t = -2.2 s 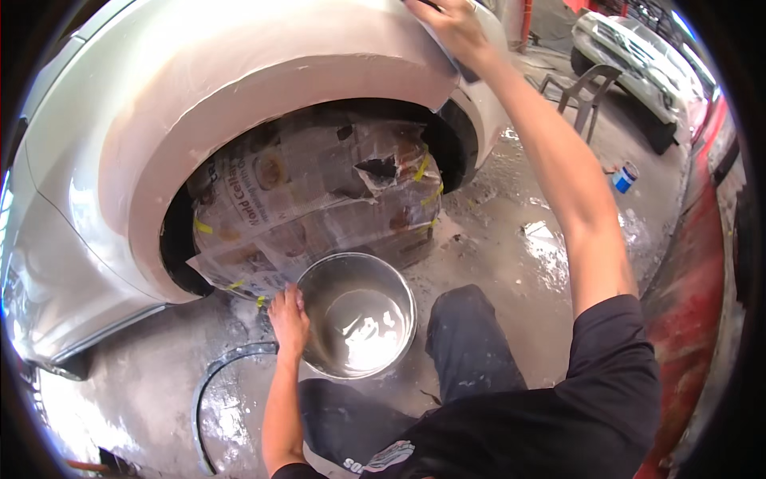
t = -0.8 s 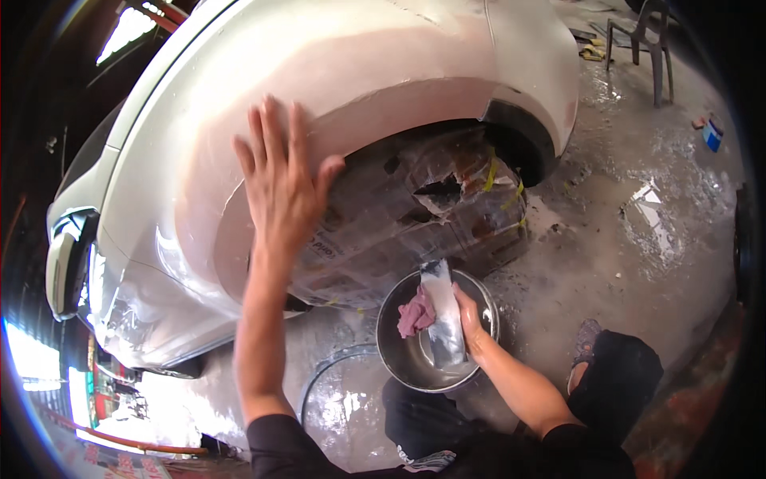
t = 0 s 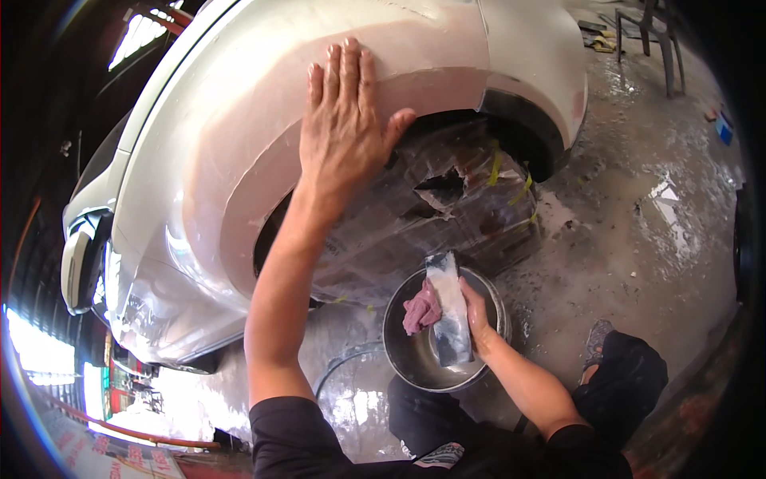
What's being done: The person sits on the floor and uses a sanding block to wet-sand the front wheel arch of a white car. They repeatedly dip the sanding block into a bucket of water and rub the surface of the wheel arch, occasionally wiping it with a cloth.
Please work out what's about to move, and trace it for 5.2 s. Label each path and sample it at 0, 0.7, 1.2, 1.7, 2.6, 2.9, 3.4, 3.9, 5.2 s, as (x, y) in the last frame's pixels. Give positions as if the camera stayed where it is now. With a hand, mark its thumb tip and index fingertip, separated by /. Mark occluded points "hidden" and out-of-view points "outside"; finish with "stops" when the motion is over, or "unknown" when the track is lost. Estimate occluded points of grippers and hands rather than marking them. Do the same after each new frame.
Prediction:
long dark sanding block with sandpaper: (448, 309) (448, 311) (470, 307) (456, 310) (457, 307) (465, 302) (454, 309) (465, 309) hidden
small pink cloth: (420, 309) (420, 310) (445, 303) (464, 224) (485, 15) (475, 17) (387, 24) (301, 44) (419, 305)
left hand: (413, 111)/(365, 52) (501, 83)/(486, 27) (455, 303)/(449, 281) (462, 339)/(462, 331) (496, 12)/(494, 0) (470, 44)/(473, 29) (413, 44)/(415, 25) (339, 68)/(346, 40) (429, 321)/(425, 312)
right hand: (462, 276)/(430, 288) (460, 277)/(430, 285) (478, 277)/(463, 280) (453, 289)/(445, 282) (451, 285)/(445, 285) (454, 283)/(448, 285) (445, 290)/(442, 280) (456, 285)/(451, 284) (491, 327)/(492, 320)

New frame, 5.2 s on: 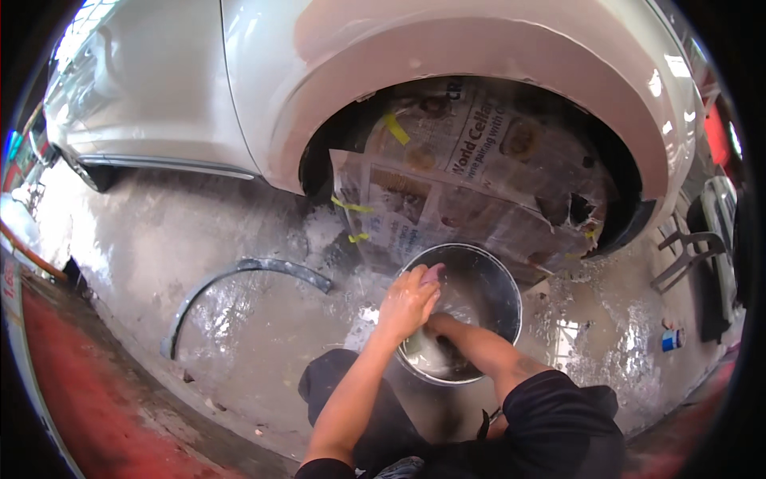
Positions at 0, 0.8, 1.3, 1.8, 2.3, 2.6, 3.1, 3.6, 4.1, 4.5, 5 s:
long dark sanding block with sandpaper: hidden (606, 58) outside (584, 53) outside (569, 34) outside (560, 44) outside outside outside
left hand: (433, 298)/(433, 286) (427, 295)/(435, 283) (429, 278)/(434, 266) (424, 276)/(428, 266) (430, 274)/(433, 264) (429, 277)/(432, 270) (430, 277)/(432, 270) (430, 274)/(431, 266) (436, 275)/(437, 265) (436, 279)/(436, 267) (429, 280)/(428, 269)
right hand: (423, 330)/(424, 323) (583, 80)/(565, 32) outside (573, 55)/(545, 20) outside (542, 32)/(497, 3) (463, 3)/outside (510, 37)/(469, 13) outside outside (516, 37)/(475, 5)

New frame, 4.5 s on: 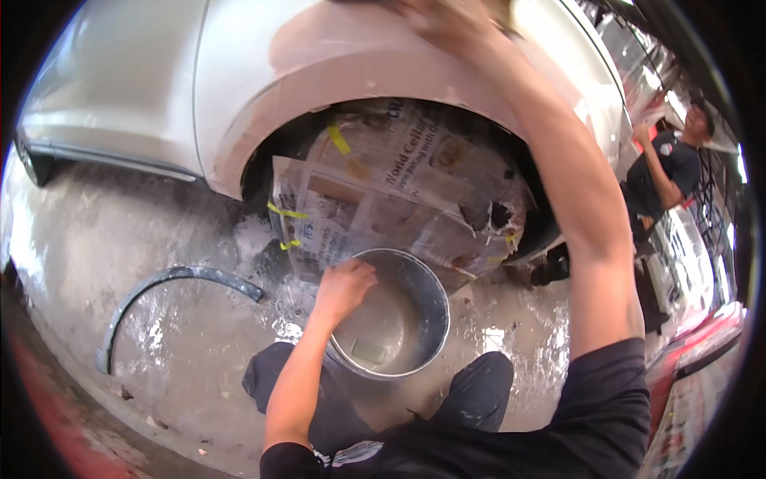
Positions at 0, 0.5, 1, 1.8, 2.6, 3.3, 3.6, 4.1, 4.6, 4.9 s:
long dark sanding block with sandpaper: (425, 6) (471, 37) (505, 59) (540, 48) (401, 17) (348, 11) (355, 6) (322, 22) (370, 44) (310, 38)
right hand: (422, 18)/outside (468, 69)/(441, 39) (491, 55)/(470, 30) (495, 22)/outside (403, 34)/(356, 11) (344, 29)/(294, 14) (345, 25)/(299, 11) (319, 31)/(268, 24) (357, 65)/(306, 65) (330, 61)/(282, 60)

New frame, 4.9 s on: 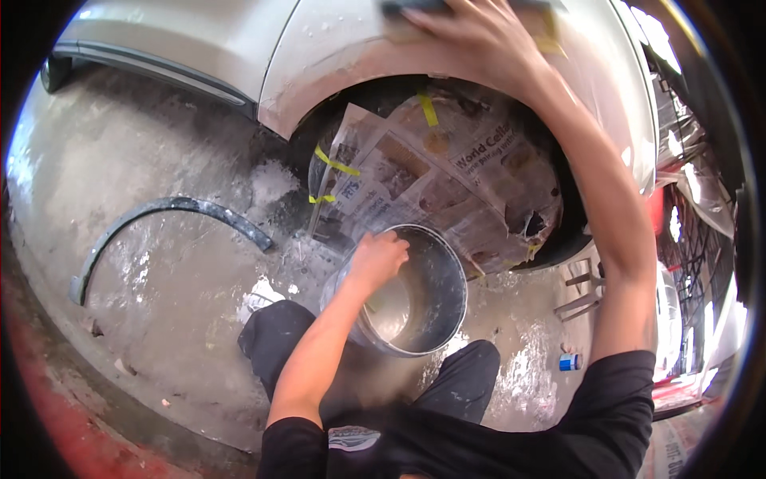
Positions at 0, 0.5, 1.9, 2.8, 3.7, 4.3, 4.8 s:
long dark sanding block with sandpaper: (469, 17) (477, 33) (444, 15) (438, 31) outside (560, 73) (554, 19)
right hand: (476, 45)/(435, 21) (448, 54)/(415, 29) (430, 34)/(390, 17) (415, 50)/(370, 34) (431, 9)/outside (535, 68)/(508, 40) (542, 25)/outside

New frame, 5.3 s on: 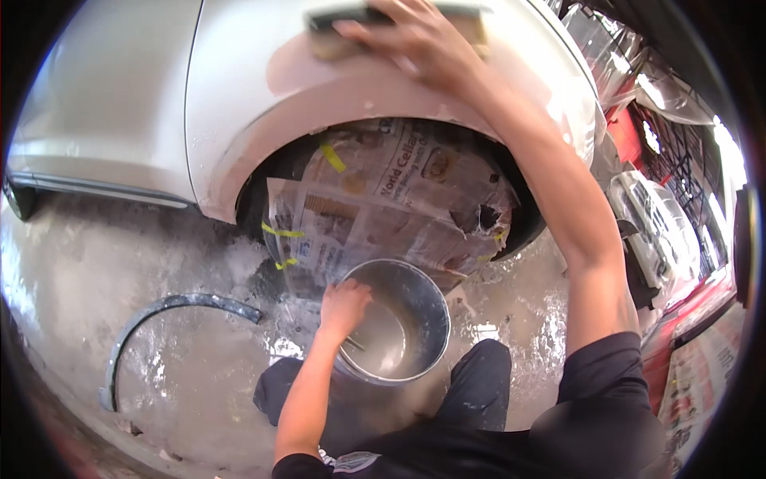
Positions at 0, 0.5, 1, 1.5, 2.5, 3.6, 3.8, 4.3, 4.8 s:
long dark sanding block with sandpaper: (397, 26) (486, 89) (485, 50) (509, 45) (510, 106) (508, 106) (502, 35) (445, 57) (434, 50)
right hand: (399, 54)/(355, 35) (455, 87)/(431, 64) (464, 49)/(442, 23) (472, 49)/(456, 32) (481, 100)/(472, 74) (486, 87)/(469, 64) (461, 26)/outside (430, 57)/(392, 42) (414, 50)/(373, 44)

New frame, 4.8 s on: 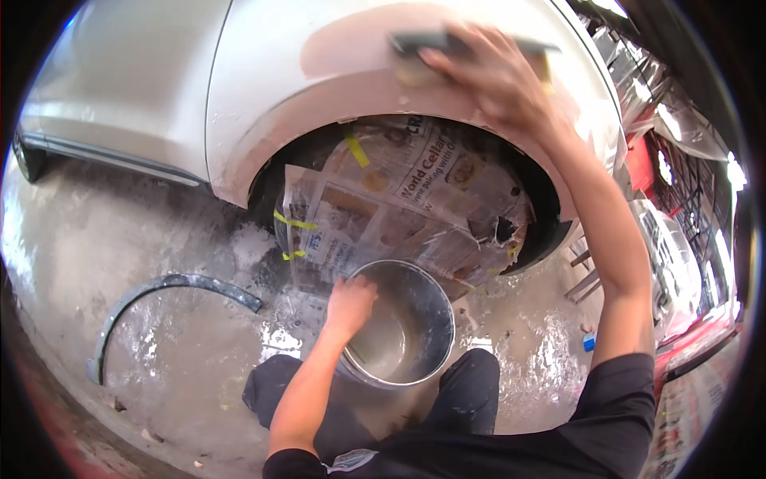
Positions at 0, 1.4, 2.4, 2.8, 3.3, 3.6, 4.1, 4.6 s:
long dark sanding block with sandpaper: (474, 55) (538, 100) (382, 316) (385, 330) (382, 323) (379, 325) (384, 325) (381, 310)
small pink cloth: hidden hidden outside (574, 146) (480, 22) (464, 3) (572, 140) (363, 189)
left hand: (374, 296)/(372, 292) (371, 296)/(367, 290) (342, 2)/outside (582, 152)/(583, 141) (478, 40)/(475, 26) (477, 16)/(466, 2) (563, 144)/(563, 140) (376, 195)/(366, 193)
right hand: (454, 53)/(416, 41) (529, 109)/(524, 82) (377, 295)/(368, 287) (375, 317)/(366, 301) (373, 316)/(363, 298) (367, 316)/(357, 296) (375, 312)/(366, 292) (387, 281)/(367, 285)

